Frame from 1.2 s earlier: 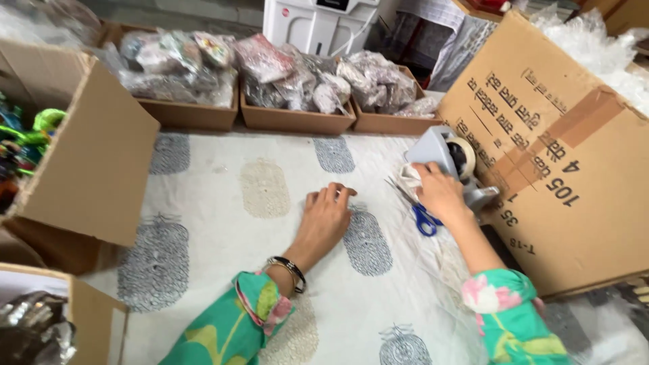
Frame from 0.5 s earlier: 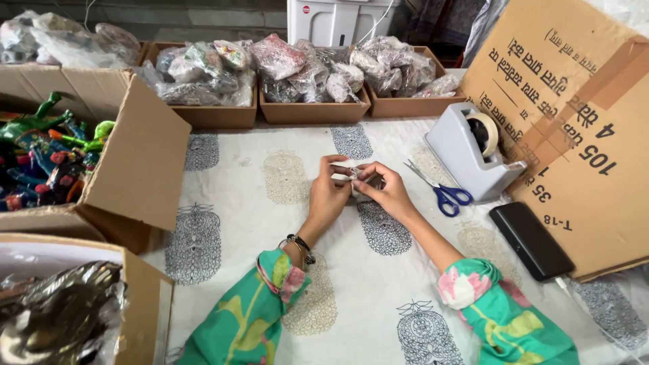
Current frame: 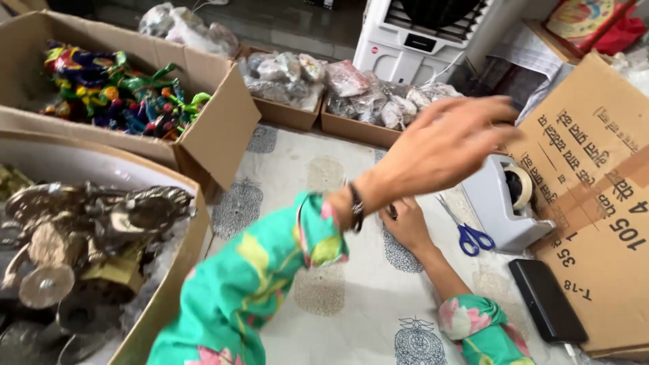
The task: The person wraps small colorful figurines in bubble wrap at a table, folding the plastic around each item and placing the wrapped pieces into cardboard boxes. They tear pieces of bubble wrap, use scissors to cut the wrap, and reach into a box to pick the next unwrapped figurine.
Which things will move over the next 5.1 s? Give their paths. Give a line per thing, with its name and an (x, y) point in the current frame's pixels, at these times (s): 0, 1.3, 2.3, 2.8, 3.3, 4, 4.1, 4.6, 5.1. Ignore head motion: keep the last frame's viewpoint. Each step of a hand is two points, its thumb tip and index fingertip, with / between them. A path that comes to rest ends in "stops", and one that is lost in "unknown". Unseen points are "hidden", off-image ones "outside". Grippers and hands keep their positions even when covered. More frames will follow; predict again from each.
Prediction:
teal painted animal figurine: (127, 114) (127, 114) (160, 87) (138, 62) (148, 85) stops
left hand: (489, 142)/(501, 112) (146, 132)/(160, 110) (165, 128)/(150, 107) (137, 83)/(128, 71) (178, 65)/(183, 49) (129, 148)/(139, 133) (123, 148)/(134, 136) (128, 80)/(112, 52) (131, 144)/(145, 132)
right hand: (379, 215)/(384, 201) (397, 211)/(396, 188) (399, 212)/(395, 193) stops

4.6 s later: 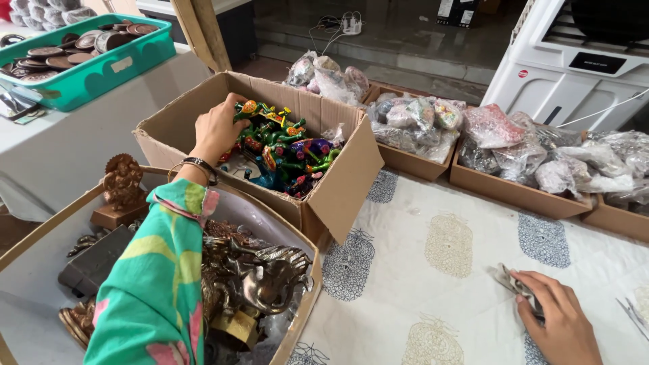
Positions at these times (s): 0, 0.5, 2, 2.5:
teal painted animal figurine: (265, 175) (265, 175) (257, 114) (256, 132)
left hand: (247, 120)/(239, 97) (240, 173)/(254, 161) (265, 93)/(262, 86) (273, 97)/(269, 91)

